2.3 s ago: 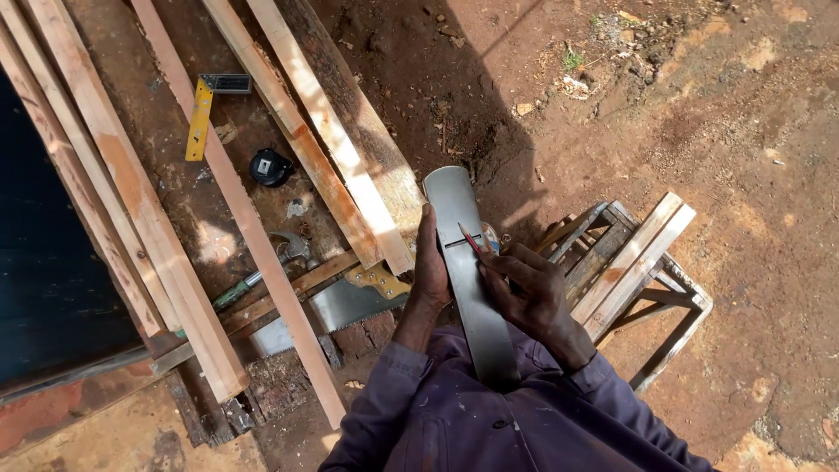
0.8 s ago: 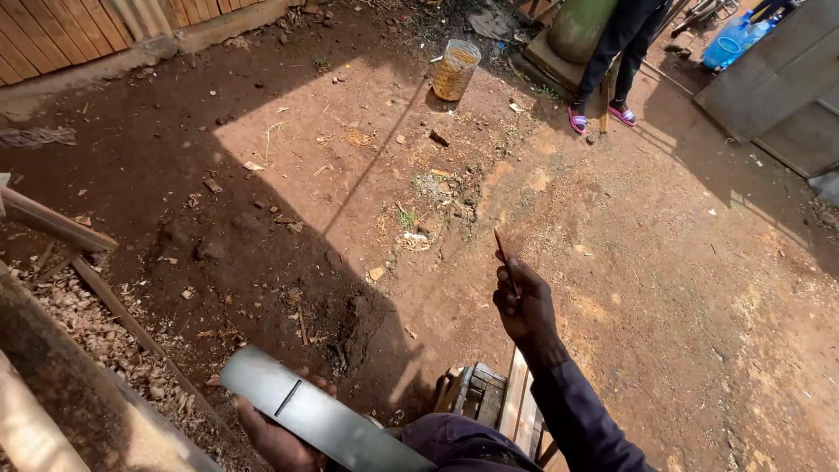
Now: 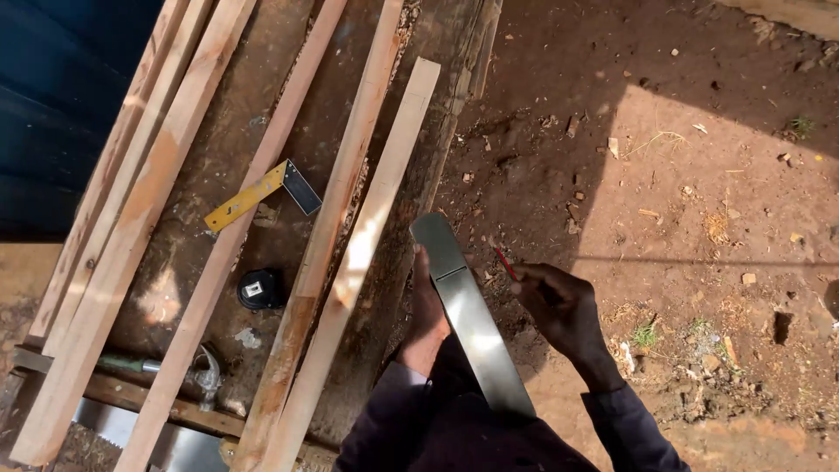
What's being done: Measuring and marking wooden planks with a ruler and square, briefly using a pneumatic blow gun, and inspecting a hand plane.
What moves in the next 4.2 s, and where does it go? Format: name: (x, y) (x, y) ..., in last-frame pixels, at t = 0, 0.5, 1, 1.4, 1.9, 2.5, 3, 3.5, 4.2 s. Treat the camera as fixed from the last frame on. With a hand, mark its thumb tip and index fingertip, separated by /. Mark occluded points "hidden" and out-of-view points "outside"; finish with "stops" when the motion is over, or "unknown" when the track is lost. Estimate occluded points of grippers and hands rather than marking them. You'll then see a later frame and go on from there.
metal hand plane: (469, 315) (469, 145) outside outside outside outside outside outside outside
red pencil: (506, 265) (469, 136) (483, 18) outside (491, 11) (485, 25) outside stops
left hand: (411, 249)/(462, 252) (415, 112)/(440, 123) (387, 20)/(438, 9) outside (408, 45)/(446, 0) (417, 71)/(442, 23) (399, 51)/(409, 2) (392, 57)/(394, 14) (392, 61)/(398, 17)
right hand: (516, 290)/(513, 276) (483, 151)/(476, 133) (501, 30)/(490, 25) outside (517, 10)/(502, 6) (515, 12)/(499, 15) outside outside outside

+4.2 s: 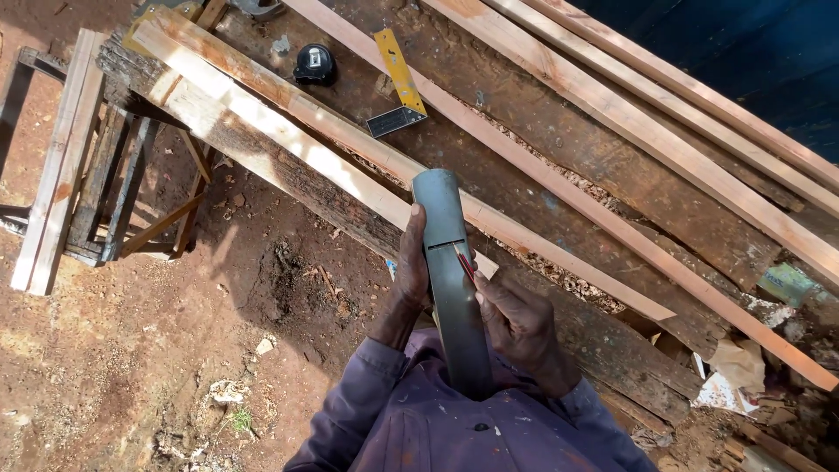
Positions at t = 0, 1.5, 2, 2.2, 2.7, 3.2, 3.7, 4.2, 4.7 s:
metal hand plane: (452, 279) (554, 122) (541, 95) (536, 83) (464, 40) hidden hidden hidden hidden
red pencil: (468, 270) (561, 126) (553, 117) (565, 99) outside outside outside outside outside
try square with yellow blade: (400, 83) (400, 83) (400, 83) (401, 60) outside outside outside outside outside
left hand: (416, 201)/(471, 223) (506, 160)/(488, 135) (403, 121)/(398, 107) (406, 115)/(399, 104) (333, 15)/(313, 6) outside outside outside outside
right hand: (478, 291)/(469, 273) (552, 156)/(570, 153) (544, 135)/(565, 125) (541, 110)/(551, 120) (337, 7)/(350, 26) outside outside outside outside

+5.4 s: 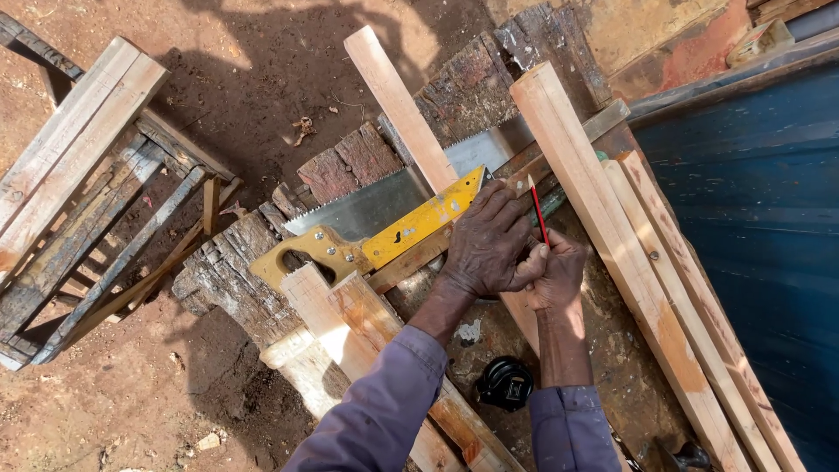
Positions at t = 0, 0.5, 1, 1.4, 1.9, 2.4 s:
red pencil: (540, 215) (544, 220) (541, 172) (481, 166) (507, 150) (538, 170)
left hand: (553, 243)/(527, 230) (545, 229)/(524, 226) (544, 227)/(527, 230) (547, 224)/(538, 212) (542, 228)/(540, 213) (526, 218)/(528, 236)
right hand: (532, 243)/(526, 241) (537, 234)/(529, 241) (546, 166)/(539, 170) (486, 149)/(479, 162) (504, 138)/(499, 153) (512, 177)/(517, 199)

